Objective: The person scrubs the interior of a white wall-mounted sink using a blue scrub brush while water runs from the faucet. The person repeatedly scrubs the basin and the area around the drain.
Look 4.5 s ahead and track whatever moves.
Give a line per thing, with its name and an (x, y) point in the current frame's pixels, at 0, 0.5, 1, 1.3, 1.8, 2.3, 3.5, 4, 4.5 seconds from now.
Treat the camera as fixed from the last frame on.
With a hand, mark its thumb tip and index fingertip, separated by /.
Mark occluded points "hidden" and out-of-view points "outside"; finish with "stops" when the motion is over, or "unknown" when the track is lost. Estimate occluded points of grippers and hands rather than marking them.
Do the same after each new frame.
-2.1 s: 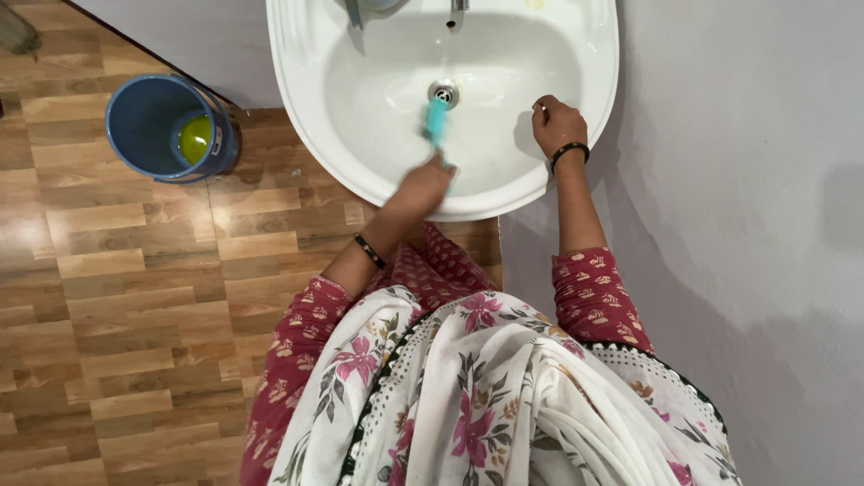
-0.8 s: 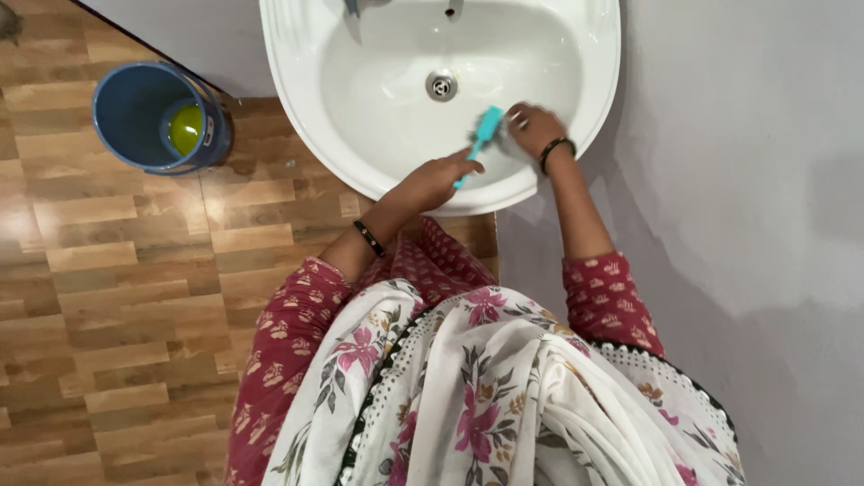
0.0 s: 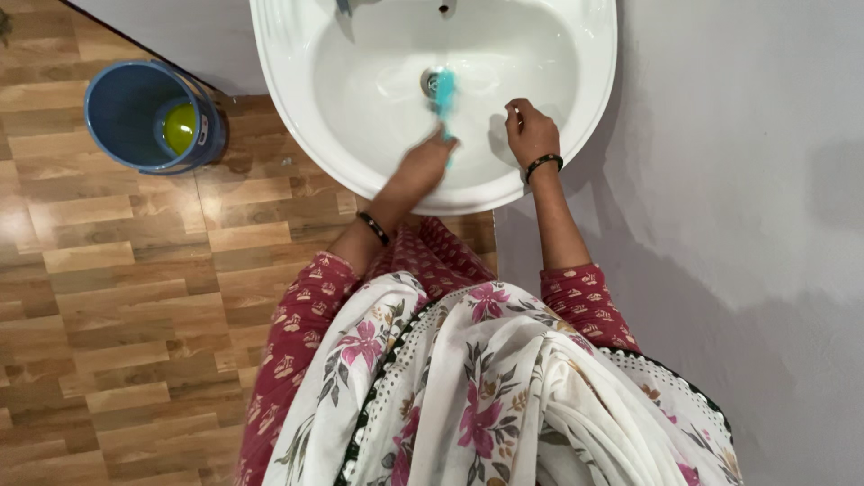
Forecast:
turquoise scrub brush: (444, 112) (400, 102) (448, 140) (400, 113) (467, 146) (442, 134) (440, 122) (466, 96) (469, 145)
left hand: (440, 153)/(456, 142) (416, 149)/(420, 138) (437, 175)/(458, 170) (416, 155)/(420, 147) (440, 185)/(462, 176) (429, 169)/(446, 161) (427, 163)/(451, 151) (452, 140)/(468, 129) (458, 180)/(465, 171)
right hand: (510, 110)/(511, 107) (511, 105)/(513, 103) (512, 104)/(513, 102) (511, 106)/(512, 101) (511, 104)/(511, 98) (499, 128)/(497, 93) (511, 100)/(524, 67) (522, 91)/(536, 64) (523, 92)/(535, 65)

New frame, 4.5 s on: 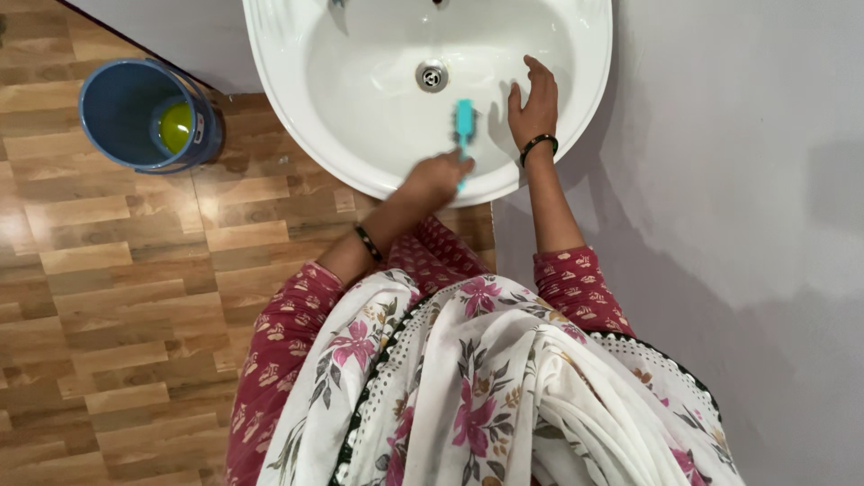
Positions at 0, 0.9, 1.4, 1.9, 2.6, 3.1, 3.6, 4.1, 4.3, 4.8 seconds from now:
turquoise scrub brush: (463, 140) (427, 127) (386, 99) (442, 124) (455, 122) (449, 137) (395, 107) (419, 132) (425, 132) (396, 107)
left hand: (453, 176)/(460, 167) (423, 165)/(437, 153) (409, 148)/(415, 136) (443, 165)/(453, 155) (446, 158)/(460, 147) (431, 171)/(450, 160) (416, 156)/(420, 146) (427, 170)/(436, 156) (424, 171)/(436, 158) (412, 155)/(418, 144)

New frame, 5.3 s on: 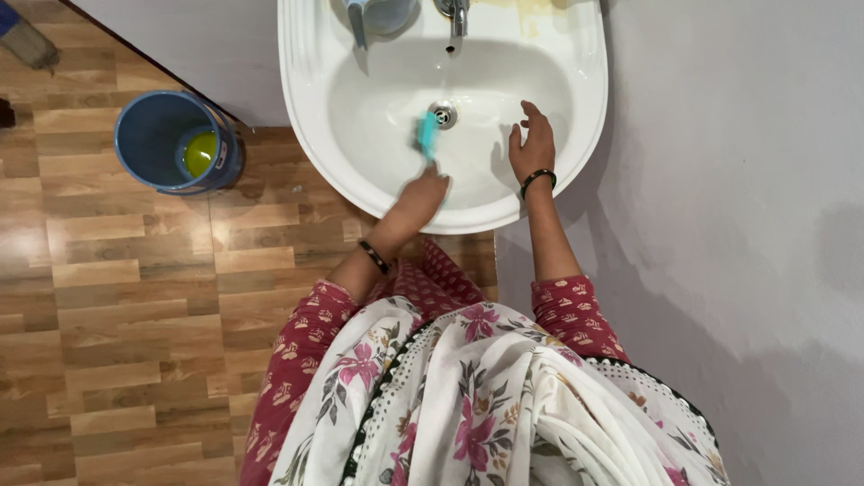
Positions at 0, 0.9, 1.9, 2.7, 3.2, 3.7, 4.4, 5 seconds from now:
turquoise scrub brush: (427, 151) (468, 161) (395, 134) (386, 131) (413, 157) (458, 182) (389, 134) (468, 171)
left hand: (438, 188)/(444, 178) (466, 189)/(472, 178) (417, 179)/(423, 161) (409, 181)/(416, 166) (423, 196)/(431, 183) (440, 214)/(460, 201) (410, 172)/(409, 164) (444, 202)/(464, 188)

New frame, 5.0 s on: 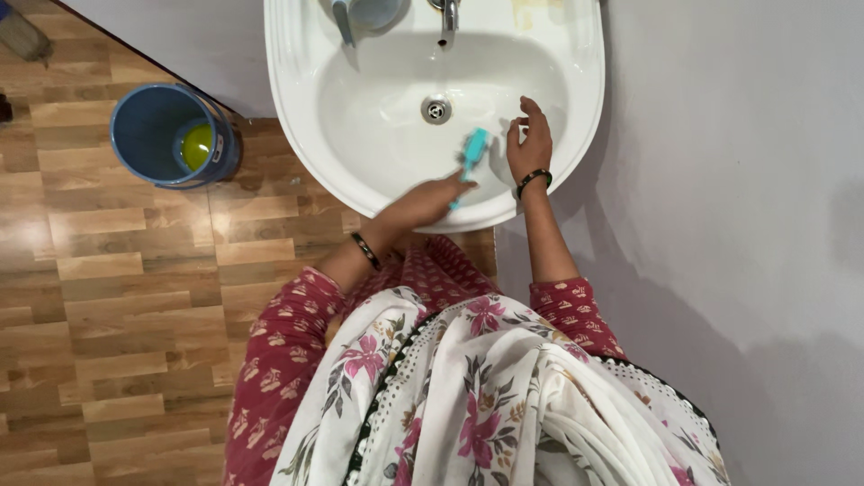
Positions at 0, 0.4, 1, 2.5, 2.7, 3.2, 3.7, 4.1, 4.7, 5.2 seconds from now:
turquoise scrub brush: (467, 167) (487, 154) (456, 148) (406, 153) (427, 155) (424, 119) (480, 150) (464, 153) (412, 146) (454, 176)
left hand: (442, 199)/(463, 184) (462, 198)/(485, 178) (453, 185)/(471, 169) (422, 193)/(427, 180) (427, 194)/(441, 178) (444, 168)/(455, 151) (463, 189)/(484, 175) (449, 188)/(471, 175) (423, 183)/(434, 165) (440, 205)/(458, 191)

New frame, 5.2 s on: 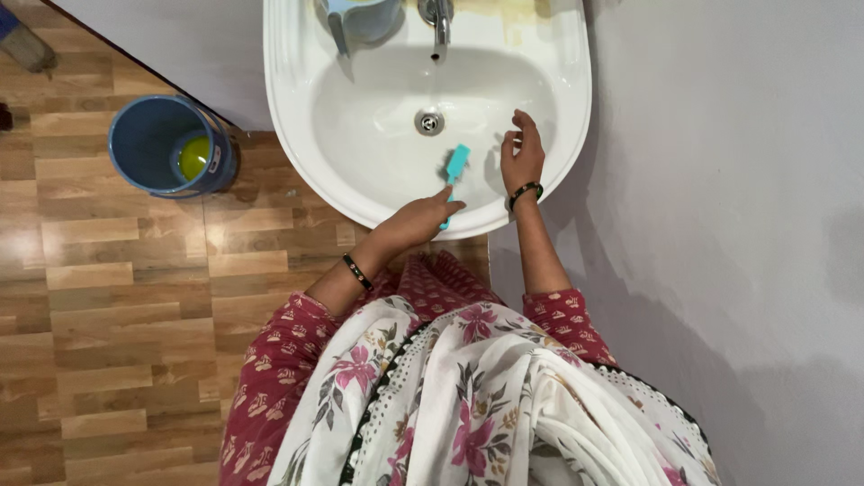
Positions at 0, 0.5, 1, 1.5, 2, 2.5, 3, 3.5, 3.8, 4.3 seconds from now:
turquoise scrub brush: (451, 181) (440, 172) (387, 138) (412, 151) (483, 156) (409, 131) (393, 140) (443, 171) (379, 136) (415, 156)
left hand: (437, 209)/(455, 197) (430, 204)/(448, 190) (415, 183)/(421, 167) (426, 187)/(439, 168) (462, 193)/(485, 177) (429, 184)/(442, 161) (417, 179)/(423, 160) (447, 202)/(455, 188) (407, 177)/(415, 155) (422, 194)/(439, 173)

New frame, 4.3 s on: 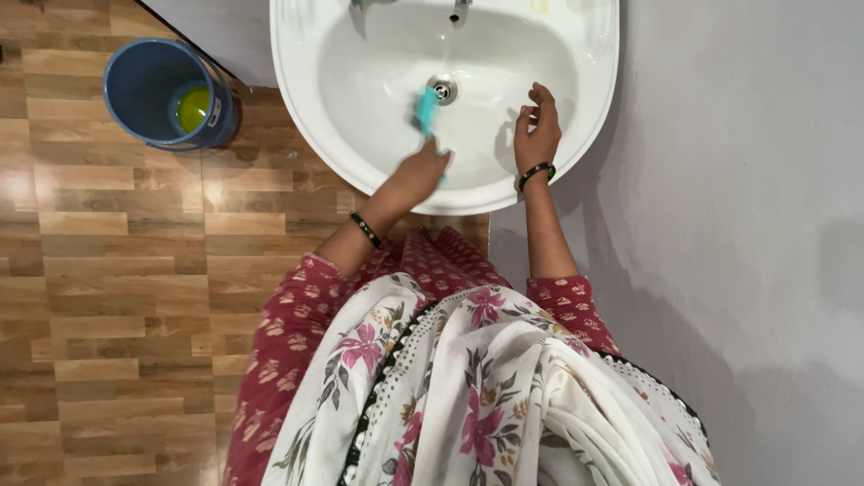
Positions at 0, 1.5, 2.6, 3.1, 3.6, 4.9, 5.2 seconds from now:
turquoise scrub brush: (427, 130) (441, 119) (404, 111) (411, 122) (460, 151) (475, 151) (403, 110)
left hand: (431, 171)/(450, 149) (455, 167)/(461, 151) (419, 155)/(426, 143) (424, 167)/(442, 151) (447, 193)/(466, 178) (456, 183)/(471, 164) (438, 156)/(440, 142)

